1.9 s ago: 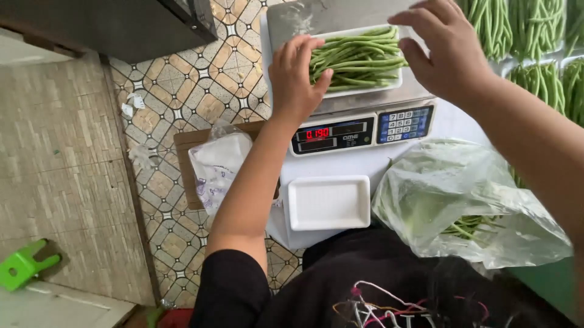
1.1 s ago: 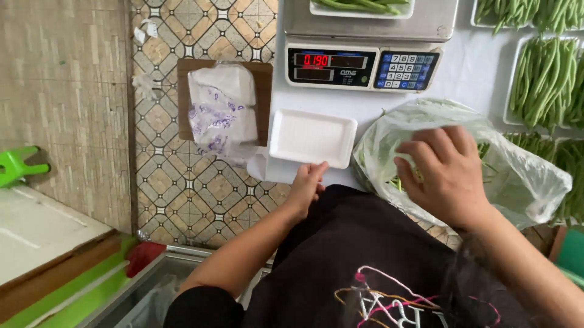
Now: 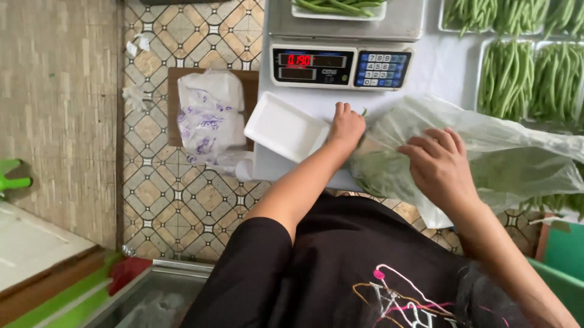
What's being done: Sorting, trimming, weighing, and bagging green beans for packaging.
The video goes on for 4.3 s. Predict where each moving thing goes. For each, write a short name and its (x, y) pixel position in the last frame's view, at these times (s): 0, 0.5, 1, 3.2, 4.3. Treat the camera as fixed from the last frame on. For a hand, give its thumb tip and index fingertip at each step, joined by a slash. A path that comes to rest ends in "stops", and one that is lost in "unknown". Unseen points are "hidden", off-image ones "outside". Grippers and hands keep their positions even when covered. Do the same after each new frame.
clear plastic bag of green beans: (447, 159) (447, 158) (441, 158) (426, 148) (426, 148)
few green beans: (363, 115) (423, 104) hidden (458, 105) (337, 71)
left hand: (355, 122)/(357, 120) (412, 118)/(406, 117) (408, 164)/(405, 160) (457, 65)/(488, 86) (296, 43)/(306, 40)
right hand: (416, 156)/(401, 149) (428, 199)/(413, 189) (438, 193)/(430, 192) (539, 180)/(516, 147) (352, 96)/(352, 68)

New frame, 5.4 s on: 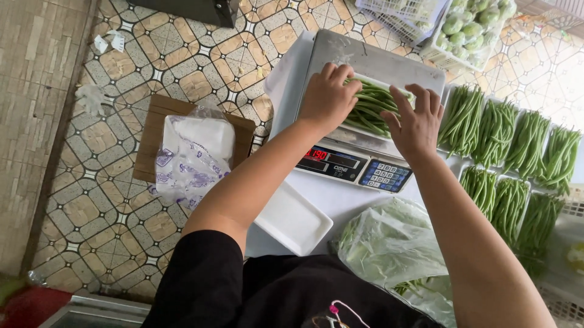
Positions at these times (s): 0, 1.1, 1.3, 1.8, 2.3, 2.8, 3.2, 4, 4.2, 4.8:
white foam tray of green beans: (370, 107) (370, 107) (370, 107) (370, 107) (370, 107) (370, 107) (370, 107) (370, 102) (365, 104) (422, 116)
left hand: (353, 95)/(354, 88) (392, 95)/(386, 50) unknown
right hand: (381, 111)/(393, 86) (469, 95)/(511, 54) (529, 117)/(547, 98) (530, 128)/(528, 149) (437, 136)/(497, 97) (378, 143)/(398, 91) (373, 139)/(400, 86) (362, 142)/(363, 68) (360, 141)/(361, 69) (425, 157)/(448, 87)

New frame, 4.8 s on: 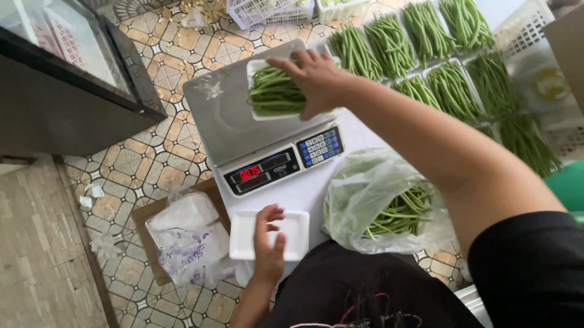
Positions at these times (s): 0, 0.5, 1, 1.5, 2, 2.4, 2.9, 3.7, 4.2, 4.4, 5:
white foam tray of green beans: (292, 87) (507, 99) (431, 121) (388, 127) (384, 123) stops
clear plastic bag of green beans: (383, 200) (409, 204) (408, 211) (381, 220) (373, 219) (371, 218) (378, 219) (371, 222) (360, 220) (364, 222) (348, 218)
stack of white foam trays: (269, 235) (269, 235) (269, 235) (269, 235) (269, 235) (269, 235) (269, 235) (269, 235) (270, 248) (281, 290) (302, 265)
left hand: (282, 233)/(278, 209) (346, 247)/(362, 224) (349, 268)/(367, 259) (327, 276)/(342, 271) (317, 279)/(332, 270) (317, 275)/(334, 266) (322, 266)/(333, 247) (284, 269)/(259, 277) (273, 257)/(279, 256) (285, 298)/(299, 283) (303, 277)/(310, 259)
right hand: (305, 118)/(270, 60) (488, 135)/(503, 54) (417, 142)/(436, 90) (367, 140)/(396, 104) (362, 133)/(397, 100) (360, 134)/(397, 97) (412, 161)/(412, 160) (436, 187)/(409, 181) (406, 206)/(405, 199) (402, 205)/(395, 204) (376, 235)/(368, 242)

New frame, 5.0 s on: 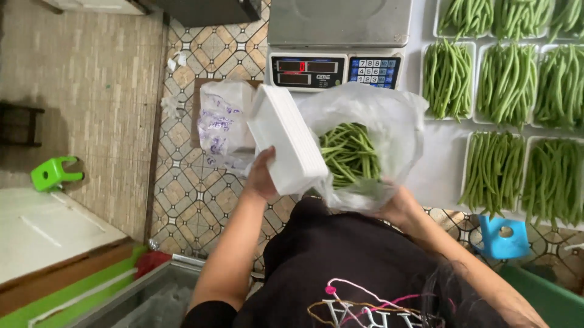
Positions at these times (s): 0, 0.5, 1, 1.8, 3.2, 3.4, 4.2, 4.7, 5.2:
clear plastic bag of green beans: (358, 150) (280, 133) (307, 144) (316, 122) (307, 128) (307, 128) (307, 128) (303, 129) (300, 123)
stack of white foam trays: (287, 139) (216, 123) (241, 135) (445, 168) (393, 147) stops
small bunch of green beans: hidden hidden hidden hidden hidden (274, 132) (240, 109) (233, 123) (249, 128)
left hand: (278, 137)/(294, 135) (219, 111)/(242, 115) (220, 131)/(234, 136) (381, 134)/(379, 123) (277, 144)/(283, 140) (268, 151)/(270, 143) (242, 117)/(248, 111) (244, 128)/(246, 122) (279, 137)/(288, 124)
right hand: (373, 176)/(363, 180) (334, 155)/(329, 150) (350, 146)/(354, 125) (446, 182)/(485, 160) outside unknown

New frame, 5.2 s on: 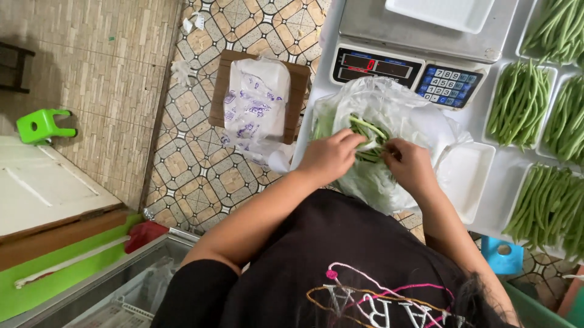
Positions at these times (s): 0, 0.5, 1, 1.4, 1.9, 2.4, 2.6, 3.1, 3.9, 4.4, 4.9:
clear plastic bag of green beans: (383, 144) (368, 150) (370, 149) (362, 151) (377, 152) (377, 152) (377, 152) (377, 152) (377, 152) (379, 148) (379, 146)
small bunch of green beans: (320, 138) (334, 145) (323, 145) (299, 141) (335, 140) (395, 124) (326, 136) (337, 140) (349, 142) (339, 120) (332, 149)
left hand: (352, 153)/(365, 141) (323, 177)/(329, 165) (316, 159)/(318, 151) (297, 164)/(296, 141) (336, 144)/(345, 144) (360, 119)/(378, 117) (305, 98)/(320, 88) (343, 122)/(358, 124) (356, 124)/(369, 122) (333, 89)/(349, 98) (357, 133)/(357, 125)
right hand: (384, 153)/(388, 149) (364, 147)/(368, 130) (376, 149)/(368, 149) (361, 152)/(362, 143) (459, 129)/(458, 117) (440, 145)/(437, 128) (454, 142)/(459, 135) (381, 150)/(371, 141) (382, 146)/(382, 143) (394, 119)/(391, 115) (374, 132)/(377, 130)

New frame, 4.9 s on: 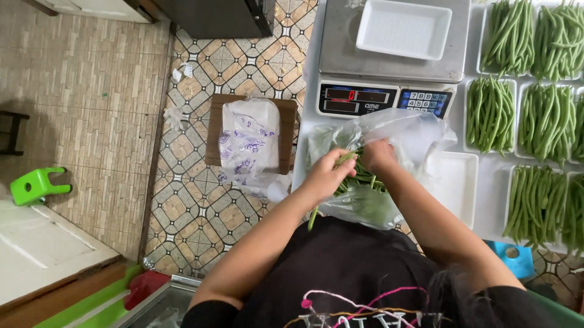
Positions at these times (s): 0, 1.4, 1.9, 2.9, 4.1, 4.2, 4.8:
small bunch of green beans: (332, 178) (334, 135) (368, 144) (364, 156) (335, 149) (323, 155) (327, 187)
left hand: (353, 160)/(352, 153) (326, 138)/(326, 121) (381, 140)/(380, 132) (371, 141)/(384, 131) (344, 136)/(354, 147) (328, 128)/(341, 141) (337, 152)/(348, 152)
right hand: (367, 156)/(369, 154) (369, 143)/(367, 136) (369, 145)/(367, 145) (376, 155)/(381, 146) (385, 146)/(377, 138) (388, 141)/(382, 134) (377, 144)/(378, 138)

